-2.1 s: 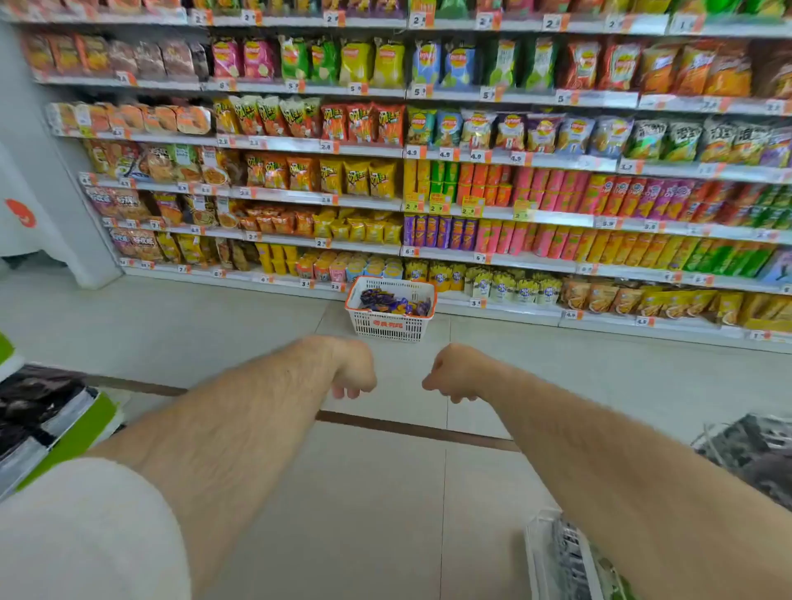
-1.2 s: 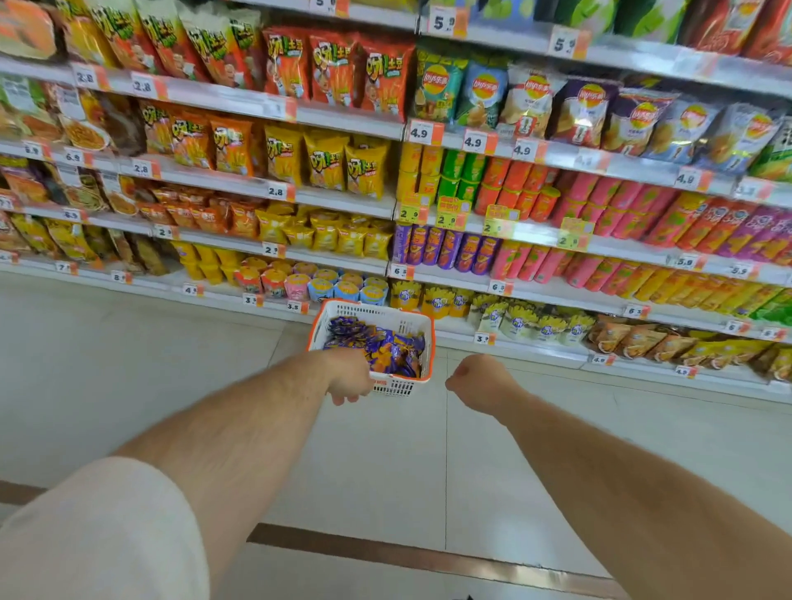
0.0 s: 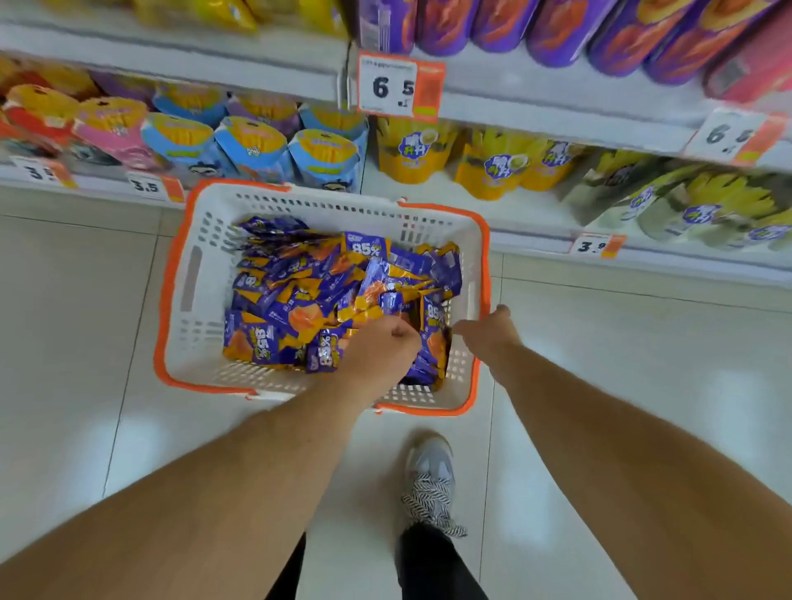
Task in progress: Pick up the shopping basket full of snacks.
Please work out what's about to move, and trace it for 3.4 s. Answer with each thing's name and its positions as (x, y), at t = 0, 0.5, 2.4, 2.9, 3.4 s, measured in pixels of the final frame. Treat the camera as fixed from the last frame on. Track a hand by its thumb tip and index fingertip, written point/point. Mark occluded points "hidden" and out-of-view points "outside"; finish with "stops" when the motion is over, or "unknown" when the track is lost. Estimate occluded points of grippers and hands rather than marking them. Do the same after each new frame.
white shopping basket with orange handles: (327, 297) (337, 298) (336, 300) (270, 380) outside
left hand: (411, 333)/(417, 346) (254, 312)/(253, 315) unknown
right hand: (455, 324)/(485, 316) (354, 285)/(352, 294) (345, 251)/(340, 260) (208, 298)/(191, 329) unknown

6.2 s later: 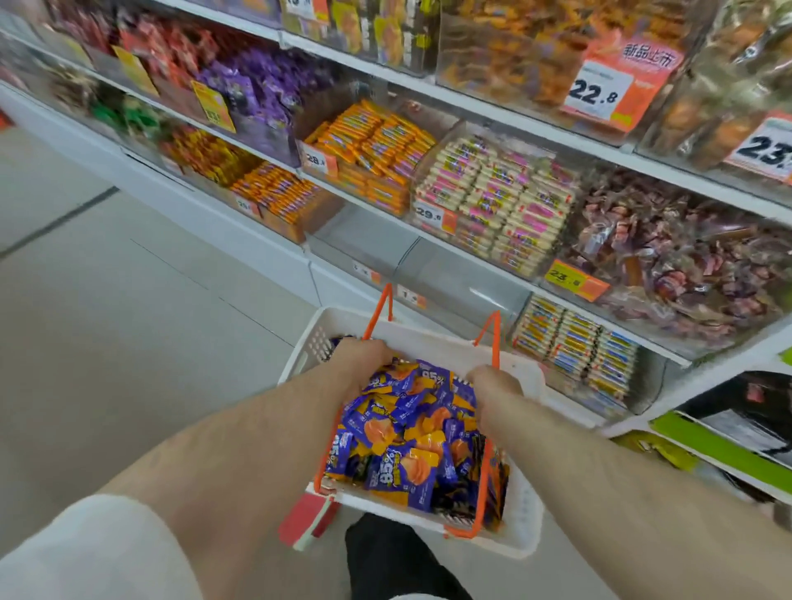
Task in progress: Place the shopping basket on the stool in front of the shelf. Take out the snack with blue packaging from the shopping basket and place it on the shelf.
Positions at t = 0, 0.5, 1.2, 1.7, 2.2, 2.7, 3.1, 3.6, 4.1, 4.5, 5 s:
white shopping basket with orange handles: hidden (372, 346) (333, 333) (343, 344) (361, 353) (366, 363) (366, 364) (366, 376) stops

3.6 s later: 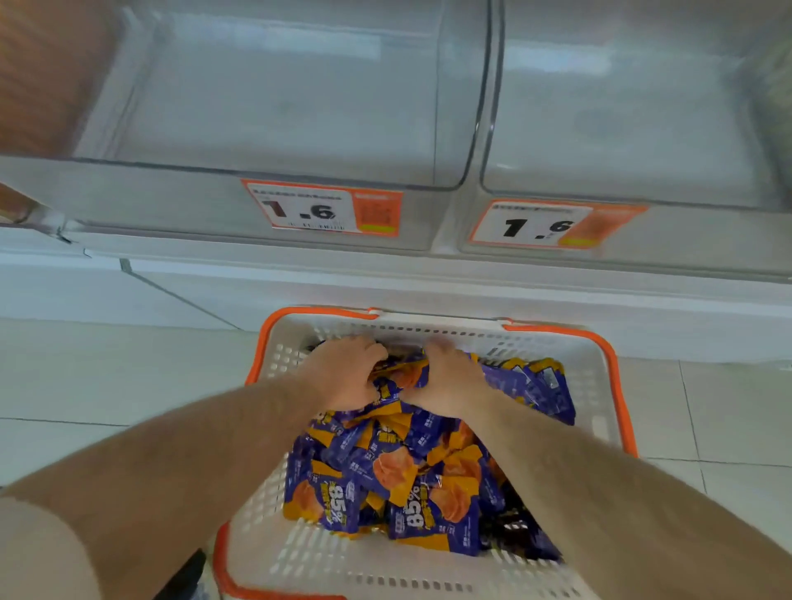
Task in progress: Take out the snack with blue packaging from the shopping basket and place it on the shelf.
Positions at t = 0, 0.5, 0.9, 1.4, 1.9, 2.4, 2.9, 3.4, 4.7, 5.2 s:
blue and yellow snack packet: hidden hidden (399, 421) (402, 425) (426, 439) (505, 458) (635, 290) (617, 58) (523, 96) (523, 96)
left hand: (373, 382)/(386, 350) (388, 371)/(397, 349) (374, 385)/(379, 376) (357, 428)/(354, 429) (398, 435)/(392, 367) (474, 402)/(478, 410) (471, 54)/(459, 5) (501, 111)/(507, 52) (451, 327)/(443, 336) (402, 395)/(378, 399)
right hand: (399, 393)/(422, 347) (387, 406)/(398, 351) (420, 405)/(435, 405) (436, 447)/(425, 416) (452, 403)/(459, 412) (521, 451)/(511, 438) (656, 285)/(639, 279) (671, 58)/(628, 66) (553, 273)/(544, 272) (414, 446)/(420, 386)

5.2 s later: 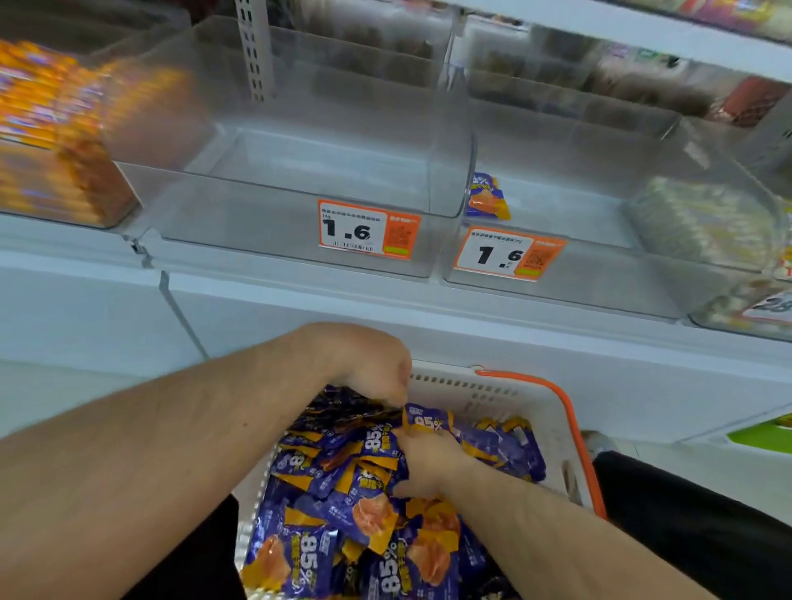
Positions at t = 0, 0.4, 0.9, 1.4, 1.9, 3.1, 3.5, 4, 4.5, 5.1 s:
blue and yellow snack packet: (429, 427) (420, 430) (474, 363) (630, 150) (553, 226) (538, 206) stops
blue and yellow snack packet: hidden hidden hidden hidden hidden hidden hidden hidden (453, 363) (471, 320)
left hand: (396, 396)/(378, 391) (408, 405)/(403, 392) (444, 355)/(456, 344) (469, 187)/(451, 159) (463, 186)/(448, 191) (498, 214)/(496, 215) (448, 386)/(444, 385) (428, 408)/(428, 405) (419, 399)/(419, 363) (429, 279)/(442, 274)
right hand: (394, 490)/(400, 434) (410, 439)/(417, 445) (474, 345)/(466, 335) (643, 166)/(621, 169) (563, 252)/(557, 240) (566, 171)/(559, 179) (456, 399)/(451, 401) (467, 452)/(449, 449) (498, 359)/(489, 358) (558, 392)/(540, 278)

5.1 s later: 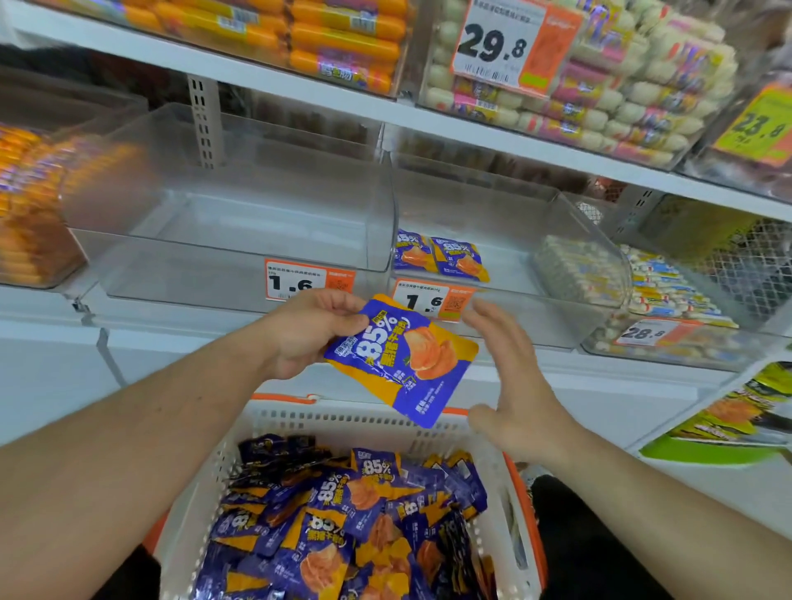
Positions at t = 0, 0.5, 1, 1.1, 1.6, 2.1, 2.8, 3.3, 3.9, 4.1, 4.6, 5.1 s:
blue and yellow snack packet: (402, 358) (467, 320) (516, 267) (514, 284) (507, 274) (502, 263) stops
blue and yellow snack packet: hidden hidden hidden hidden hidden hidden hidden (432, 479) (429, 466) (412, 461) (412, 437) (394, 409)
left hand: (365, 324)/(375, 319) (396, 269)/(401, 272) (425, 316)/(431, 284) (430, 312)/(433, 283) (432, 312)/(431, 292) (433, 310)/(432, 293) (405, 400)/(418, 369) (369, 464)/(357, 460) (386, 436)/(378, 401) (384, 435)/(393, 418) (398, 409)/(411, 407) (368, 371)/(369, 368)
right hand: (468, 410)/(450, 319) (501, 337)/(476, 301) (536, 269)/(518, 265) (524, 295)/(523, 290) (523, 295)/(511, 287) (512, 286)/(501, 258) (456, 325)/(452, 325) (454, 499)/(456, 508) (438, 427)/(431, 428) (410, 423)/(412, 415) (409, 438)/(396, 410) (406, 398)/(412, 382)

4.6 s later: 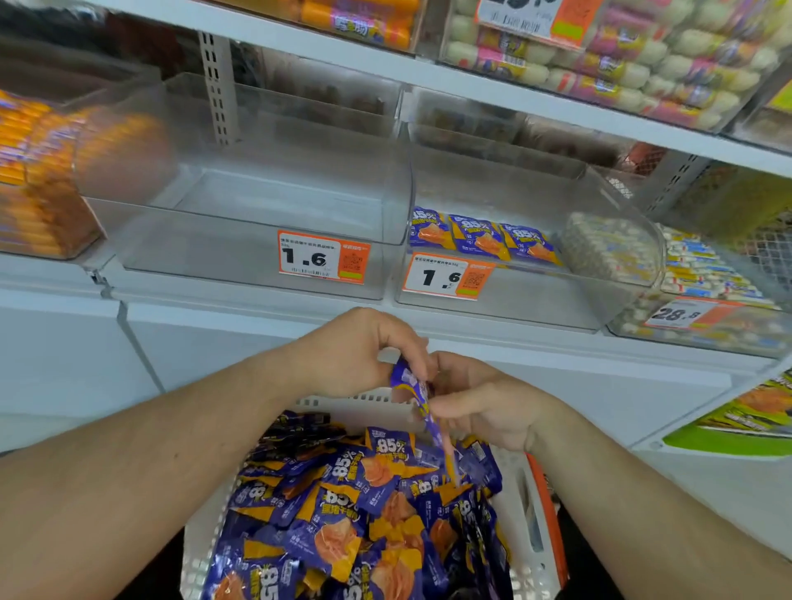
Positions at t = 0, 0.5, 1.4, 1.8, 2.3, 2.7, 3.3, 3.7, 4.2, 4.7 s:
blue and yellow snack packet: (427, 414) (409, 386) (436, 262) (434, 296) stops
blue and yellow snack packet: hidden hidden hidden hidden hidden (460, 465) (445, 419) (424, 373) (496, 239) (512, 280)
left hand: (413, 384)/(427, 383) (382, 347)/(384, 344) (380, 314)/(407, 248) (384, 316)/(406, 249) (408, 445)/(400, 445) (394, 449)/(388, 452) (425, 380)/(412, 417) (409, 381)/(418, 370) (444, 269)/(441, 249) (397, 312)/(415, 248)
right hand: (424, 414)/(410, 387) (421, 375)/(428, 358) (455, 248)/(448, 236) (436, 265)/(440, 271) (451, 327)/(456, 341) (486, 493)/(479, 485) (451, 407)/(464, 417) (398, 431)/(434, 375) (471, 286)/(509, 232) (473, 278)/(491, 277)

